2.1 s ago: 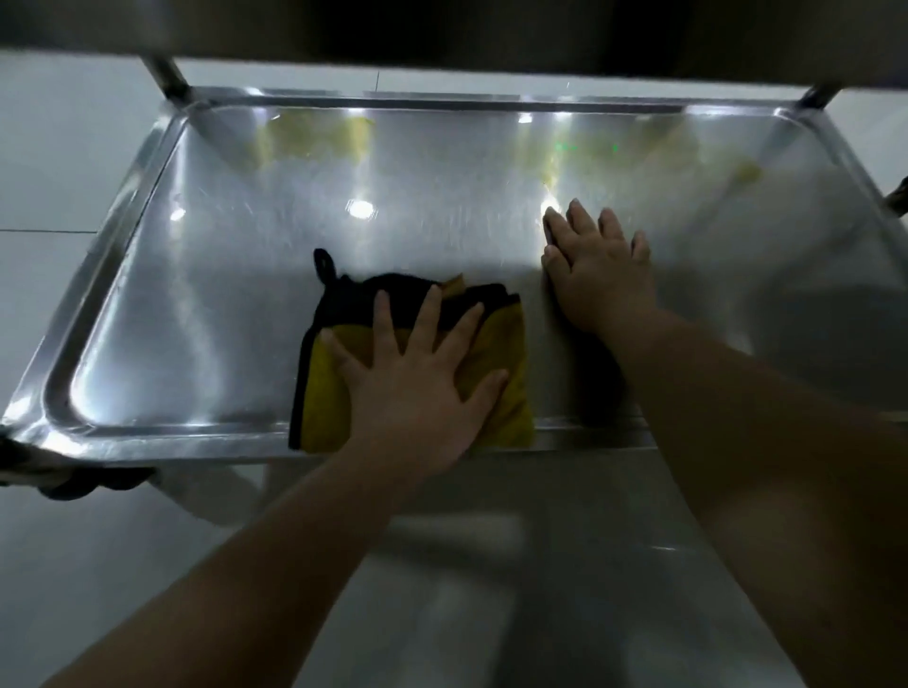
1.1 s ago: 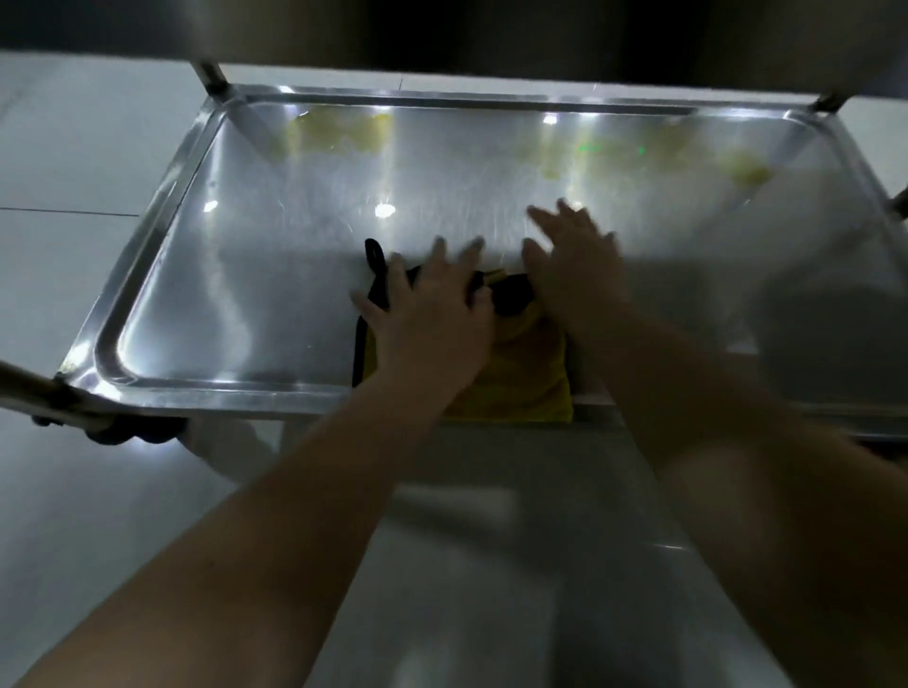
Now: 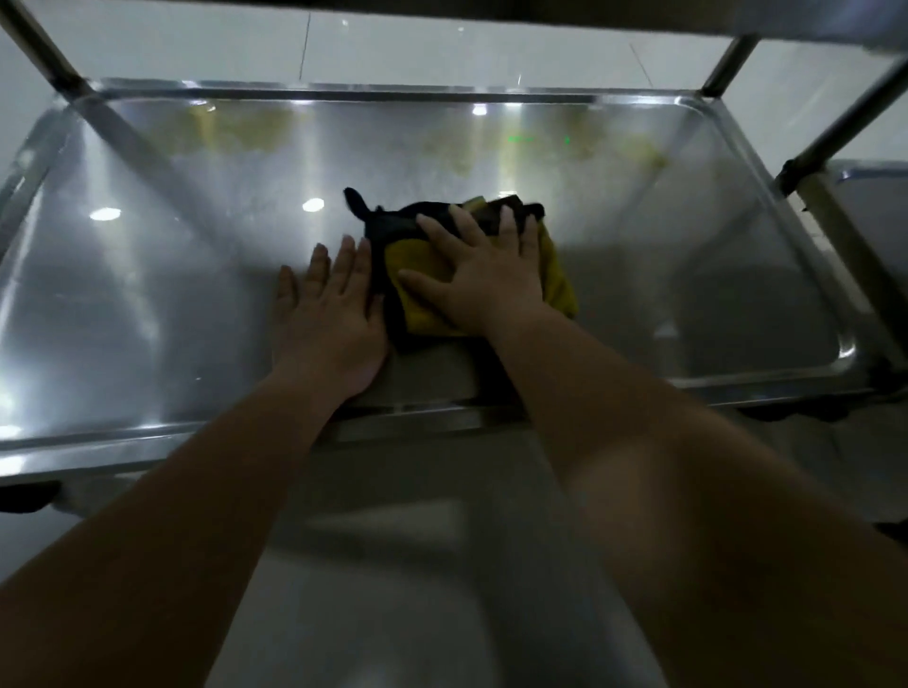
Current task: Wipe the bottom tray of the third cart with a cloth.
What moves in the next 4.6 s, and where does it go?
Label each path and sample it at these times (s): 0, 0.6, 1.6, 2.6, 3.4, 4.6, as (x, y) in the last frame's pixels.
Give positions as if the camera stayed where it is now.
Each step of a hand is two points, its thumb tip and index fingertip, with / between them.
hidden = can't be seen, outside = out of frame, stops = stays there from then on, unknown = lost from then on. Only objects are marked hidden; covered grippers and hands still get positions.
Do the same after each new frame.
yellow cloth with black trim: (468, 272) (522, 225) (568, 330) (773, 318) (705, 242) (738, 337)
left hand: (376, 287)/(360, 234) (388, 294)/(371, 240) (374, 295)/(365, 244) (552, 294)/(538, 247) (536, 297)/(506, 248) (464, 311)/(464, 268)
right hand: (402, 271)/(422, 211) (462, 216)/(498, 176) (518, 339)/(527, 267) (719, 308)/(736, 258) (658, 241)/(670, 198) (674, 334)/(695, 277)

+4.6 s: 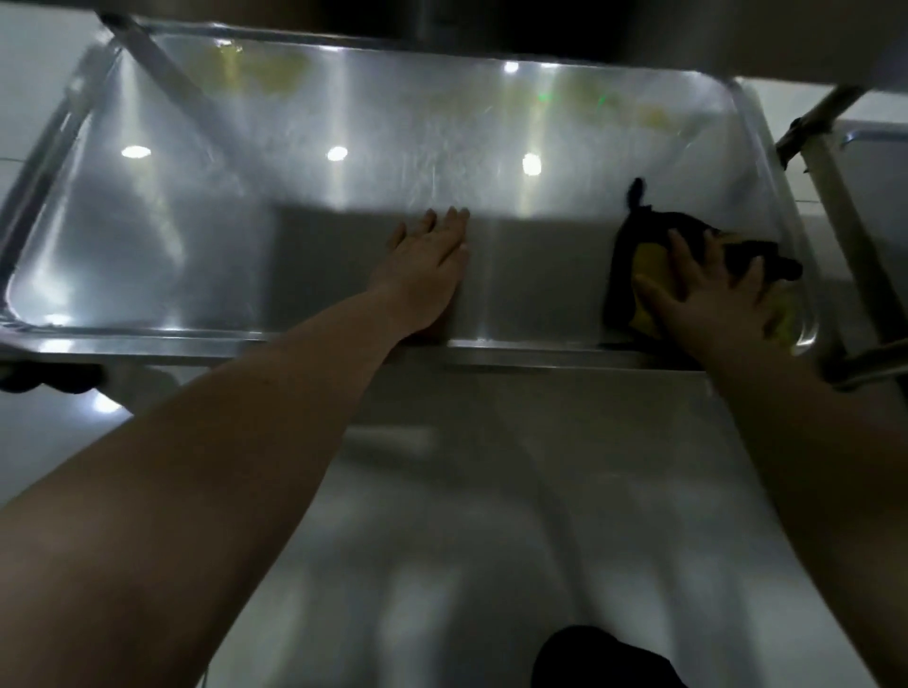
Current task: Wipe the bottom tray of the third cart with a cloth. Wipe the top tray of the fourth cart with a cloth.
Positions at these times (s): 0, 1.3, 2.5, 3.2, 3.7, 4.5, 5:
yellow cloth with black trim: (702, 284) (491, 352) hidden hidden hidden hidden hidden
left hand: (458, 245)/(462, 208) (458, 348)/(469, 316) unknown
right hand: (642, 276)/(675, 230) (537, 367)/(514, 331) unknown

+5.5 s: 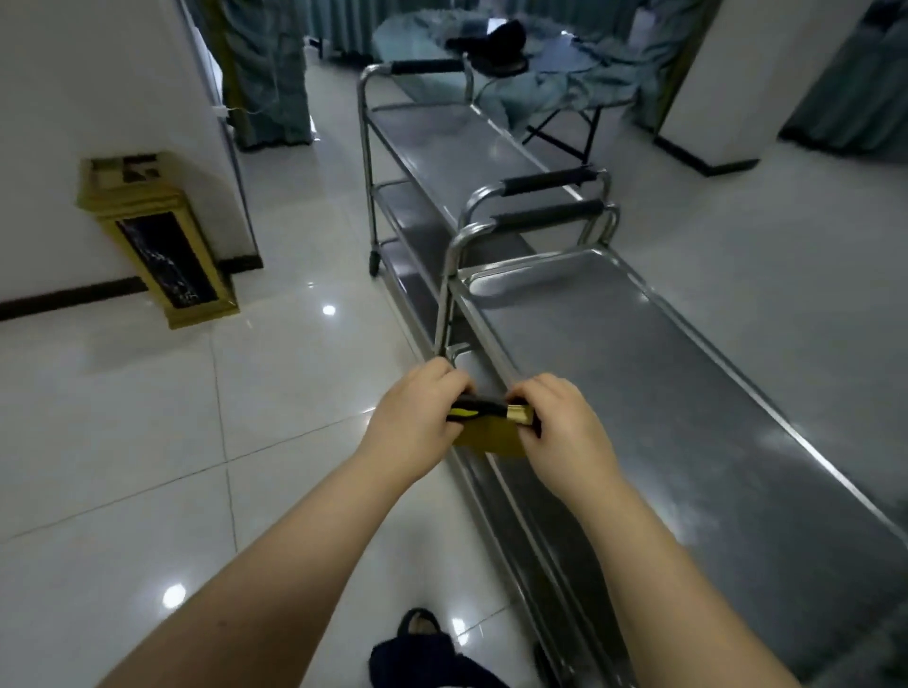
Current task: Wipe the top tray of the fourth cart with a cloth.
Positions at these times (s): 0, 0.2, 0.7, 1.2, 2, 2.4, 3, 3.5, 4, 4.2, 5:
yellow cloth with black trim: (491, 424) (486, 388) (454, 406) (434, 491) (537, 486) (585, 564) (610, 608) (564, 538) (599, 562) (638, 530) (619, 537)
left hand: (456, 415)/(470, 398) (460, 374)/(474, 361) (435, 388)/(460, 384) (427, 467)/(441, 476) (553, 470)/(573, 450) (551, 450)/(569, 436) (548, 456)/(565, 446) (562, 477)/(577, 466) (569, 492)/(587, 480) stops
right hand: (524, 430)/(508, 408) (515, 389)/(503, 373) (462, 435)/(469, 410) (438, 522)/(445, 499) (560, 491)/(577, 478) (573, 531)/(608, 537) (595, 569)/(636, 586) (549, 507)/(582, 508) (587, 526)/(621, 530) (618, 494)/(650, 502) (599, 503)/(633, 507)

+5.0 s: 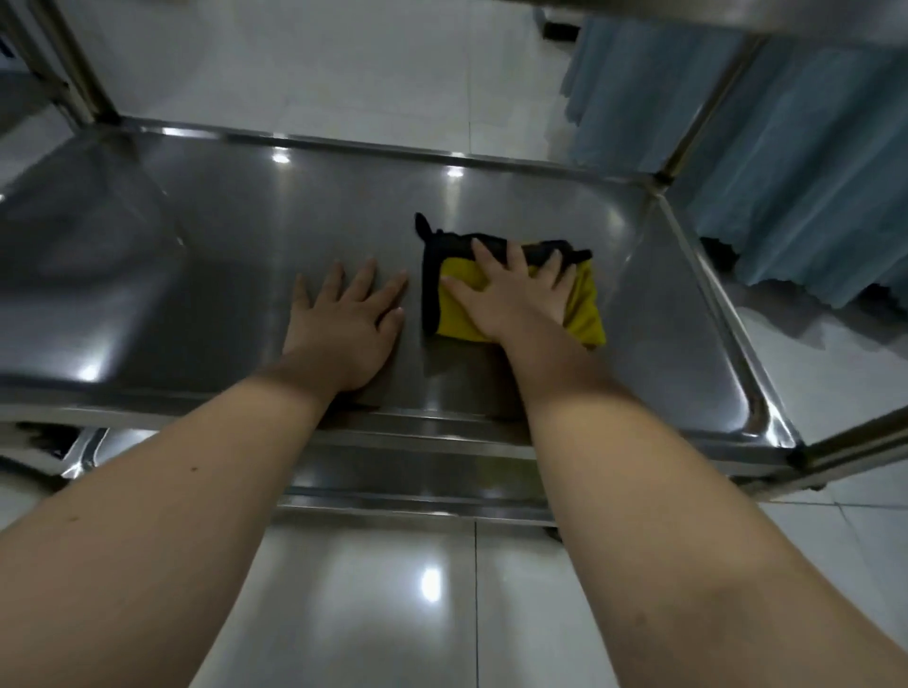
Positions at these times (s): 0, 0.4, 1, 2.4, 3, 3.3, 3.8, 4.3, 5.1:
yellow cloth with black trim: (511, 291) (555, 258) (625, 344) (491, 356) (492, 356) (529, 360) (244, 344) (263, 262) (200, 346)
left hand: (399, 304)/(403, 263) (404, 303)/(408, 262) (407, 301)/(411, 261) (386, 298)/(394, 257) (395, 295)/(399, 258) (184, 258)/(195, 232) (125, 271)/(147, 237) (126, 277)/(130, 232) (101, 267)/(109, 231)
right hand: (445, 276)/(481, 239) (496, 239)/(529, 211) (553, 313)/(591, 277) (411, 351)/(437, 291) (416, 346)/(450, 294) (458, 342)/(490, 296) (148, 333)/(202, 280) (178, 244)/(235, 209) (128, 339)/(176, 280)

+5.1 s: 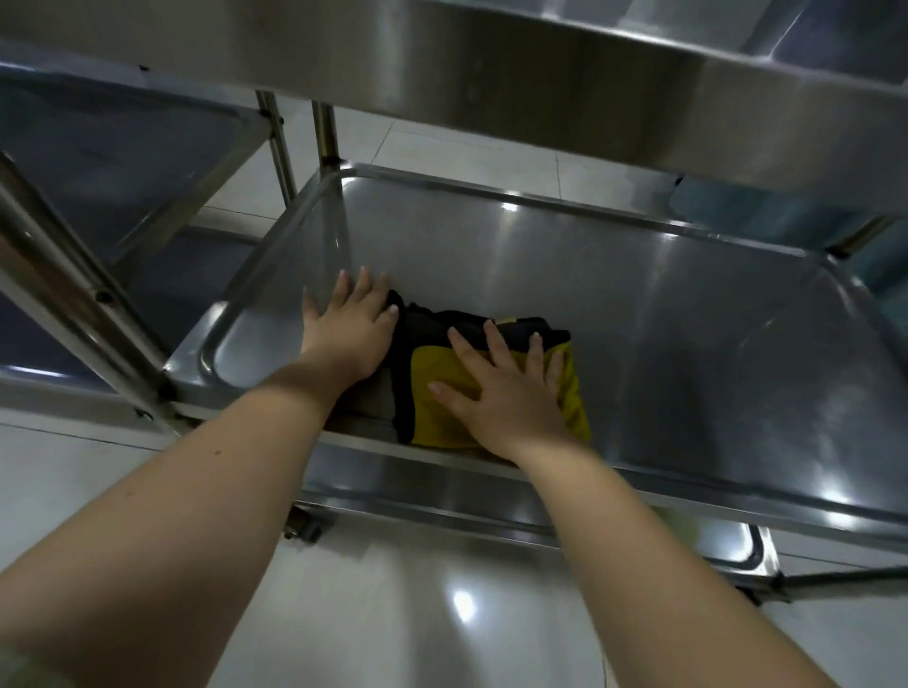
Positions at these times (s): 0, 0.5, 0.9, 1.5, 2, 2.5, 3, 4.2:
yellow cloth with black trim: (487, 383) (392, 363) (361, 291) (375, 357) (283, 326) (240, 324) (311, 356) (581, 390)
left hand: (385, 302)/(380, 269) (452, 356)/(440, 305) (421, 272)/(391, 241) (435, 341)/(415, 293) (354, 305)/(331, 267) (302, 310)/(279, 268) (369, 356)/(357, 301) (654, 408)/(627, 351)
right hand: (437, 372)/(459, 321) (529, 336)/(535, 310) (486, 344)/(500, 305) (486, 339)/(498, 302) (477, 337)/(489, 300) (471, 336)/(486, 300) (474, 337)/(489, 302) (690, 374)/(693, 340)

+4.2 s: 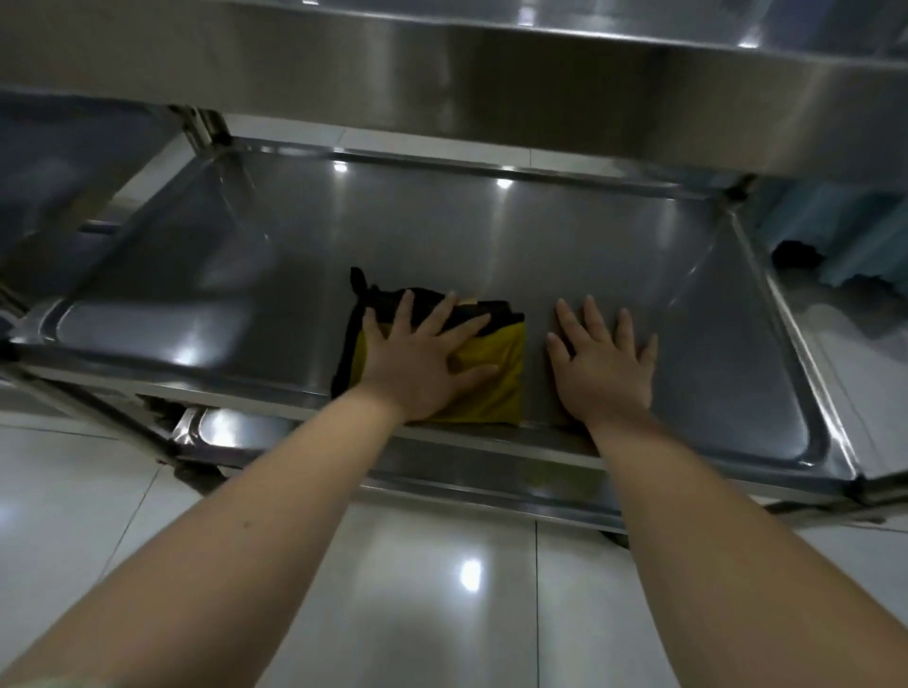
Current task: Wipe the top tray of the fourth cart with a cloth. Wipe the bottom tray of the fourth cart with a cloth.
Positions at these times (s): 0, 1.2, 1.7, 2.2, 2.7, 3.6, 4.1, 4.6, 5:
yellow cloth with black trim: (433, 357) (310, 348) (519, 364) (568, 394) (558, 399) (514, 560) (529, 474) (537, 411) (530, 420)
left hand: (498, 371)/(486, 316) (375, 338)/(354, 294) (583, 380)/(569, 324) (637, 405)/(619, 351) (530, 363)/(548, 307) (495, 536)/(511, 514) (477, 430)/(474, 401) (473, 433)/(465, 402) (472, 435)/(465, 403)
right hand: (553, 335)/(565, 300) (724, 382)/(730, 344) (727, 380)/(730, 341) (720, 379)/(723, 345) (606, 366)/(592, 357) (544, 548)/(531, 525) (502, 460)/(521, 427) (504, 402)/(518, 375) (497, 409)/(508, 380)

